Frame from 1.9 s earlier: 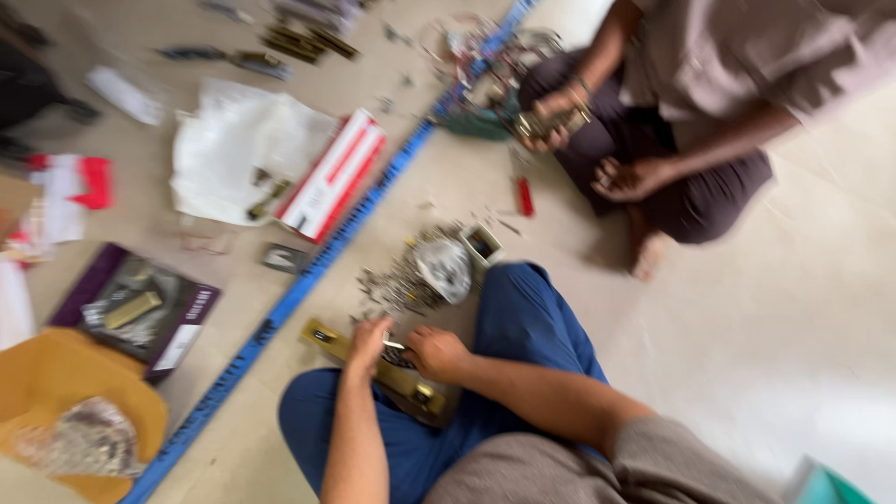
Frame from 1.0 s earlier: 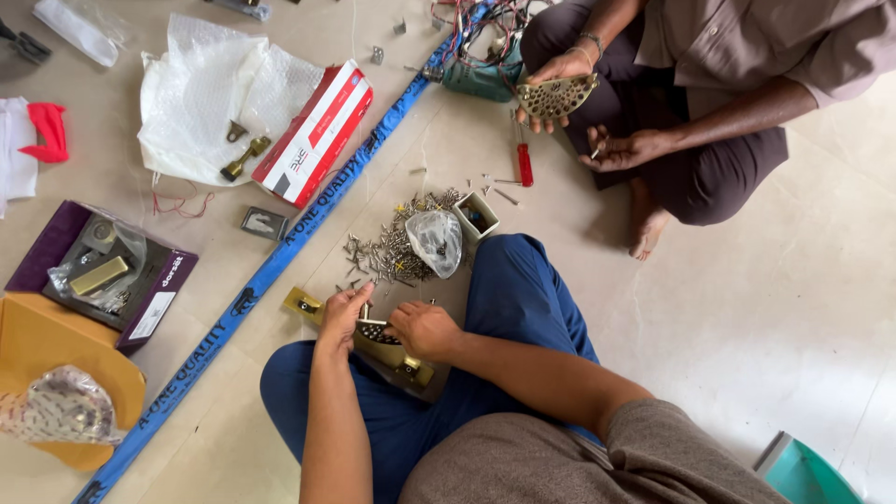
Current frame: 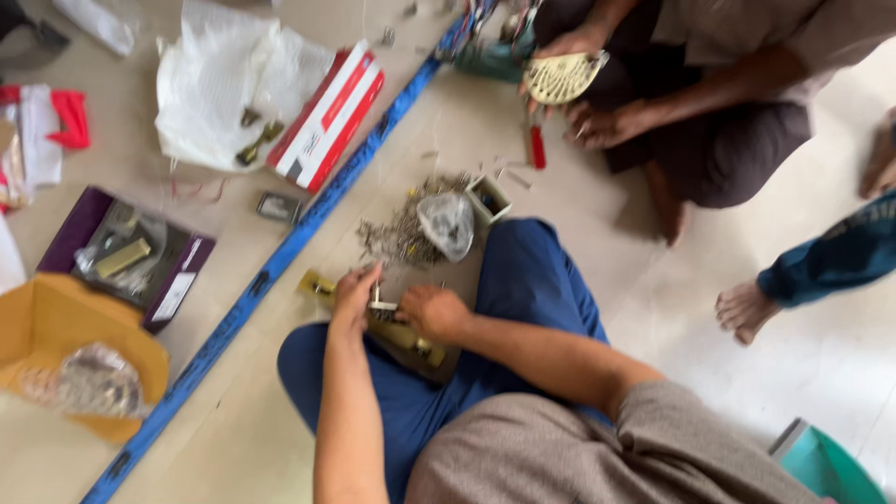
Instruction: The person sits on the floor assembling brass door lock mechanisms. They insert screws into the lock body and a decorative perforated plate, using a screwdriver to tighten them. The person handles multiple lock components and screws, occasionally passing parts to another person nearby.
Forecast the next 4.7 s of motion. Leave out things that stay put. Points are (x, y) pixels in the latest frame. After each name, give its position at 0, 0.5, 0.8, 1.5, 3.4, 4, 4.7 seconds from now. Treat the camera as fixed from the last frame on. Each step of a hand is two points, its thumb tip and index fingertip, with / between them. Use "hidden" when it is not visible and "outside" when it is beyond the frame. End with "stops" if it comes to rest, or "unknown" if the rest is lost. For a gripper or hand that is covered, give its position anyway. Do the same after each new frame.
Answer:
perforated half-round brass plate: (384, 312) (421, 287) (412, 285) (385, 303) (347, 294) (338, 314) (388, 299)
left hand: (379, 266)/(383, 272) (378, 268)/(384, 269) (412, 271)/(404, 269) (394, 259)/(385, 258) (334, 294)/(321, 234) (331, 322)/(313, 262) (386, 295)/(373, 258)
right hand: (398, 320)/(407, 310) (424, 277)/(428, 285) (420, 280)/(418, 279) (410, 278)/(407, 267) (499, 176)/(473, 150) (379, 305)/(371, 275) (402, 299)/(397, 284)

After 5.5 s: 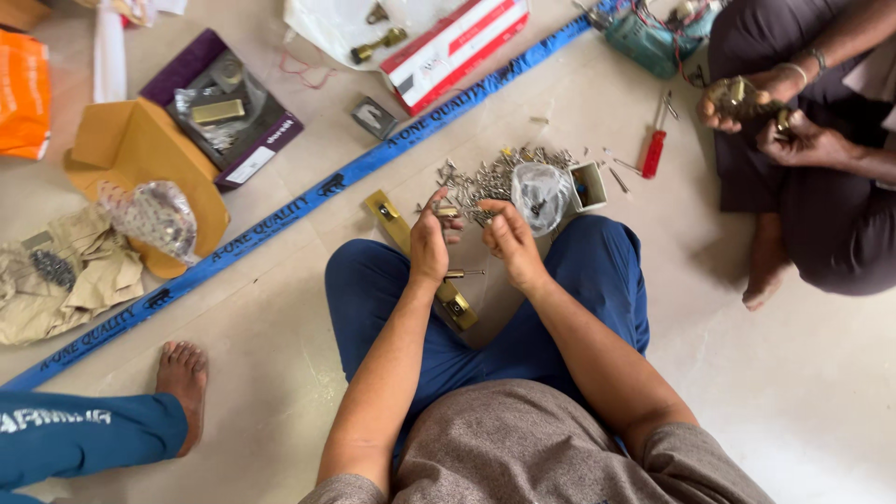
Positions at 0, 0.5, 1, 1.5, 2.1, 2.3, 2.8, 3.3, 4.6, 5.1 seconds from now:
perforated half-round brass plate: (444, 235) (418, 220) (417, 226) (415, 227) (436, 235) (446, 242) (451, 218) (445, 214) (455, 191) hidden
long silver screw: (473, 272) (462, 265) (450, 258) (457, 256) (459, 272) (461, 280) hidden hidden hidden hidden
left hand: (425, 213)/(444, 189) (362, 203)/(424, 182) (360, 209)/(419, 183) (376, 206)/(415, 187) (425, 210)/(440, 194) (442, 213)/(456, 200) (451, 202)/(462, 190) (445, 189)/(438, 191) (451, 173)/(459, 166) unknown
right hand: (494, 220)/(481, 213) (456, 258)/(457, 232) (457, 256)/(466, 256) (458, 257)/(464, 252) (472, 235)/(483, 216) (477, 223)/(482, 213) (482, 206)/(484, 213) (452, 253)/(458, 241) (572, 262)/(577, 243) (609, 303)/(614, 303)

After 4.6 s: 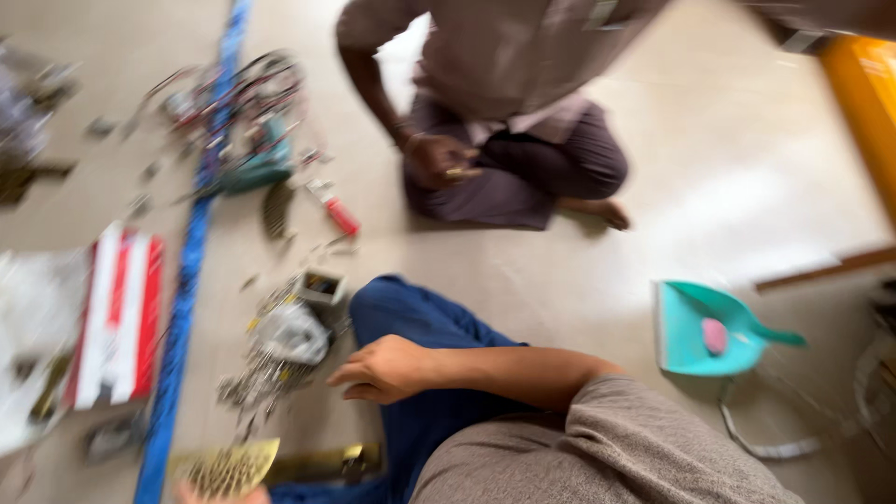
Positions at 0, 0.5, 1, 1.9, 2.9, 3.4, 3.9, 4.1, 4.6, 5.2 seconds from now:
perforated half-round brass plate: (231, 469) hidden hidden outside (264, 461) (334, 433) (459, 355) (469, 363) (449, 385) (415, 406)
long silver screw: hidden hidden hidden (259, 481) (335, 452) (391, 431) (508, 376) (516, 387) (499, 400) (464, 426)
long silver screw: hidden hidden hidden (167, 474) (277, 415) (352, 376) (506, 304) (522, 317) (499, 336) (439, 361)
right hand: (352, 404)/(337, 389) (401, 391)/(404, 384) (395, 394)/(399, 386) (413, 364)/(402, 355) (391, 395)/(384, 387) (383, 398)/(383, 357) (615, 283)/(632, 262) (590, 322)/(605, 296) (537, 357)/(542, 320) (442, 362)/(436, 341)

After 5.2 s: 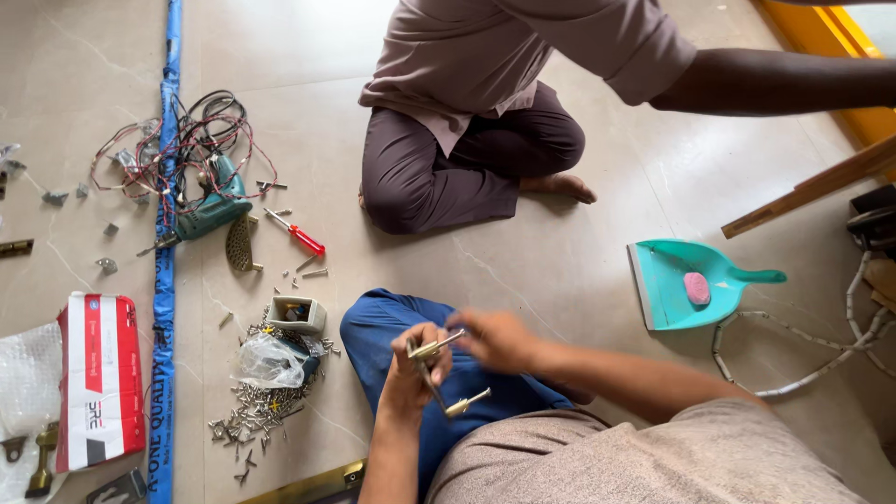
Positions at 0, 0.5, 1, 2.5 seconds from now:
perforated half-round brass plate: (431, 381) (421, 394) (421, 402) (341, 499)
long silver screw: (479, 396) (468, 411) (469, 417) (400, 465)
long silver screw: (451, 337) (432, 357) (439, 366) (310, 495)
left hand: (391, 345)/(424, 354) (379, 360)/(419, 368) (382, 368)/(419, 374) outside/(292, 423)
right hand: (456, 341)/(448, 322) (446, 368)/(437, 346) (450, 371)/(440, 351) (463, 371)/(457, 356)

